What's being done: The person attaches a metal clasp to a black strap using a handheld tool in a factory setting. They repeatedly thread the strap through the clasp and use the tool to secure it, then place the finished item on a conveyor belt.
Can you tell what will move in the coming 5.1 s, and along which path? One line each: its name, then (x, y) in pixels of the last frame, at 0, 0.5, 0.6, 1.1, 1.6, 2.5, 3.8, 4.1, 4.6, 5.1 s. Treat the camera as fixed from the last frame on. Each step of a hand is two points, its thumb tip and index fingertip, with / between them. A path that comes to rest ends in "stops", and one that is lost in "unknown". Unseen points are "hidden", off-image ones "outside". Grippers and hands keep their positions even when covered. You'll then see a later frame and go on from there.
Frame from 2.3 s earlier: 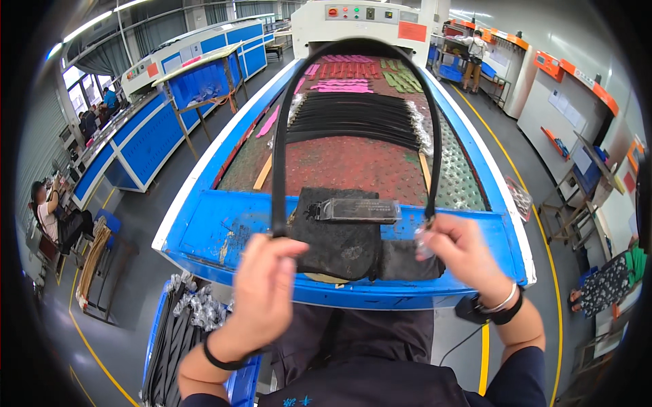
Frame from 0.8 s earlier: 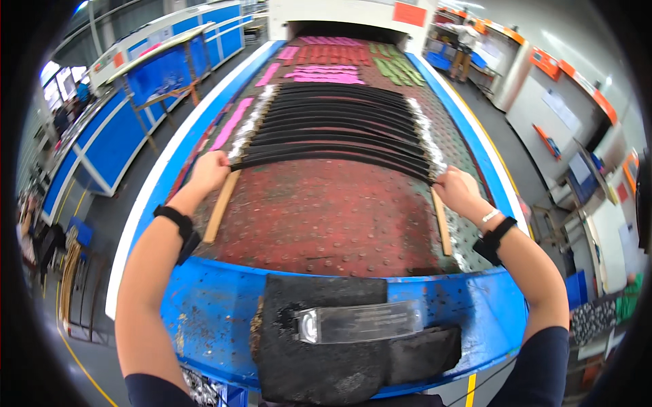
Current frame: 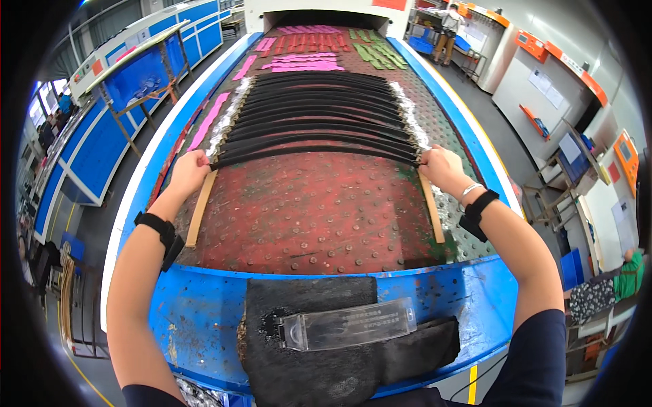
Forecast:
left hand: (207, 169)/(203, 166) (210, 165)/(210, 162) (210, 167)/(210, 164) (209, 167)/(209, 165) (192, 172)/(186, 160) outside unknown
right hand: (425, 168)/(428, 167) (429, 167)/(431, 167) (428, 167)/(431, 167) (427, 168)/(430, 168) (448, 173)/(446, 167) (466, 355)/(465, 338) outside outside (557, 362)/(541, 376) outside

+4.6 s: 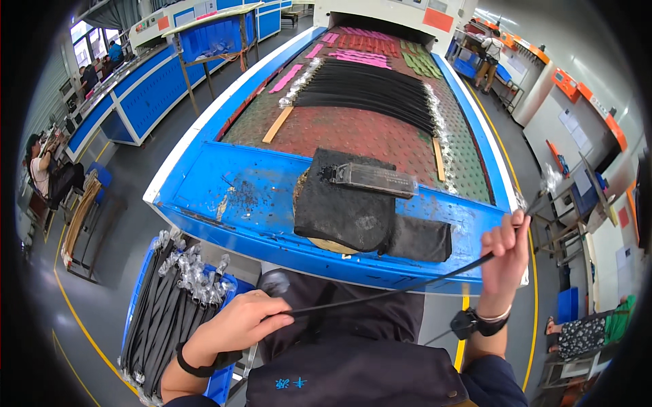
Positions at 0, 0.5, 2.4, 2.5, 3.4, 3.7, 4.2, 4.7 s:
black strap with metal clasps: (397, 291) (396, 304) (404, 262) (404, 263) (426, 296) (426, 296) (425, 298) (418, 289)
clear plastic edge-paint applicator: (375, 180) (375, 180) (385, 180) (386, 182) (428, 261) (431, 264) (431, 265) (447, 259)
left hand: (292, 322)/(286, 317) (353, 311)/(352, 305) (256, 289)/(264, 277) (258, 290)/(266, 277) (325, 297)/(343, 286) (324, 298)/(343, 286) (324, 298)/(343, 287) (329, 298)/(338, 283)
right hand: (526, 220)/(513, 223) (389, 294)/(380, 292) (412, 199)/(416, 172) (416, 197)/(419, 170) (477, 273)/(486, 220) (479, 278)/(486, 220) (474, 289)/(492, 228) (502, 263)/(500, 217)

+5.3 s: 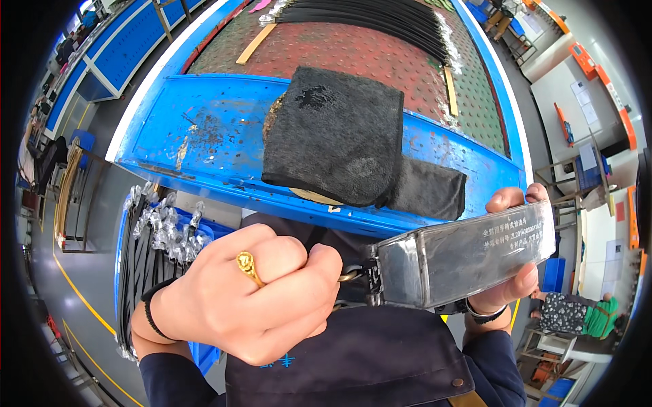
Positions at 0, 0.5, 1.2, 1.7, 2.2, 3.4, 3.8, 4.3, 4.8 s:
black strap with metal clasps: (443, 308) (456, 226) (446, 219) (484, 205) (466, 212) (434, 268) (441, 328) (448, 263) (460, 276)
clear plastic edge-paint applicator: (464, 256) (488, 139) (379, 114) stops
left hand: (316, 299)/(318, 280) (274, 290)/(271, 268) (285, 289)/(288, 267) (328, 286)/(339, 266) (317, 287)/(326, 264) (277, 284)/(301, 276) (293, 290)/(322, 283) (293, 294)/(307, 283) (320, 302)/(324, 288)
right hand: (531, 275)/(528, 181) (552, 162)/(535, 122) (461, 200)/(455, 188) (387, 344)/(380, 286) (492, 245)/(465, 207) (458, 207)/(456, 195) (405, 329)/(387, 277) (468, 213)/(456, 187) (433, 330)/(401, 276)

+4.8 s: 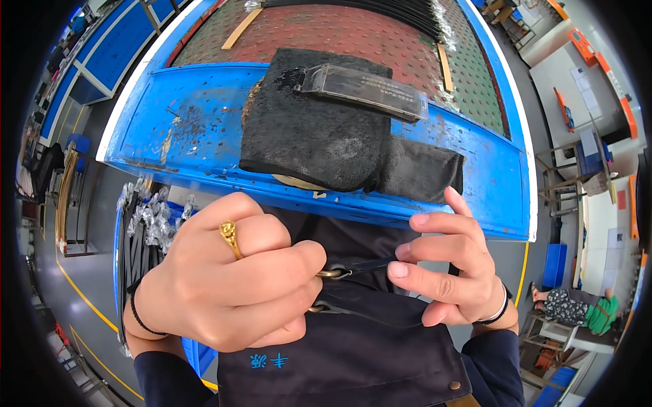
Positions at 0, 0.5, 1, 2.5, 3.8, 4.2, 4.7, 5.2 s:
black strap with metal clasps: (453, 270) (448, 267) (458, 262) (440, 264) (413, 176) (391, 167) outside outside
clear plastic edge-paint applicator: (365, 92) (365, 92) (365, 92) (365, 92) (365, 92) (365, 92) (365, 92) (419, 108)
left hand: (296, 299)/(298, 283) (299, 302)/(298, 286) (308, 336)/(273, 299) (257, 296)/(270, 284) (236, 309)/(217, 271) (228, 302)/(214, 269) (156, 217)/(167, 195) (157, 221)/(145, 200)
right hand: (422, 331)/(387, 268) (414, 330)/(382, 263) (435, 192)/(438, 170) (459, 247)/(413, 197) (343, 303)/(316, 256) (541, 212)/(536, 138) (435, 145)/(442, 104) (465, 141)/(469, 112)

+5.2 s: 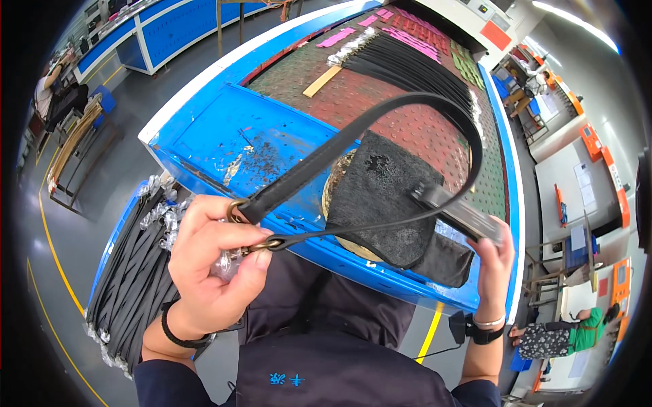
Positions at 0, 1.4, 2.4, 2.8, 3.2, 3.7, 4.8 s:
black strap with metal clasps: (458, 114) (489, 229) (504, 228) (494, 199) (378, 59) (360, 54) (523, 124)
clear plastic edge-paint applicator: (458, 214) (485, 296) (485, 301) (542, 284) (469, 209) (429, 203) (429, 203)
left hand: (263, 254)/(265, 232) (376, 291)/(396, 281) (372, 304)/(400, 293) (349, 271)/(360, 258) (254, 190)/(259, 194) (313, 254)/(295, 253) (378, 296)/(386, 300)
right hand: (483, 243)/(490, 221) (527, 325)/(536, 259) (529, 323)/(532, 255) (563, 308)/(560, 260) (498, 231)/(503, 205) (455, 262)/(466, 241) (398, 343)/(406, 299)

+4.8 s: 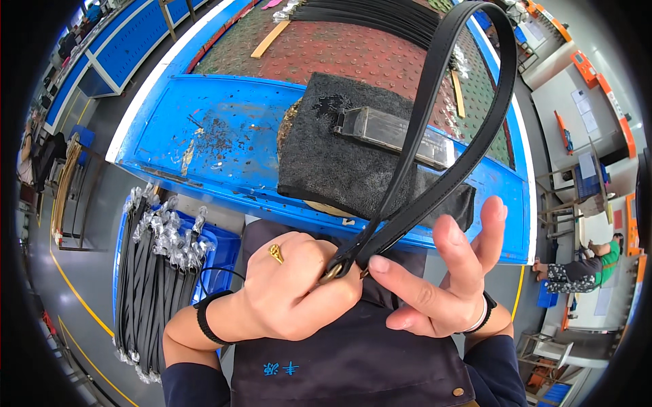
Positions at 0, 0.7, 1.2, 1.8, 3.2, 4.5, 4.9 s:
black strap with metal clasps: (489, 8) (444, 84) (486, 132) (482, 92) (520, 102) (557, 213) (544, 215)
left hand: (343, 267)/(349, 272) (318, 260)/(304, 257) (338, 305)/(320, 298) (328, 295)/(326, 286) (327, 311)/(334, 309) (357, 232)/(383, 250) (350, 274)/(365, 256)
right hand: (382, 320)/(378, 268) (472, 241)/(467, 224) (425, 319)/(412, 282) (464, 253)/(463, 233) (472, 261)/(475, 231) (457, 255)/(458, 231) (449, 268)/(443, 241)

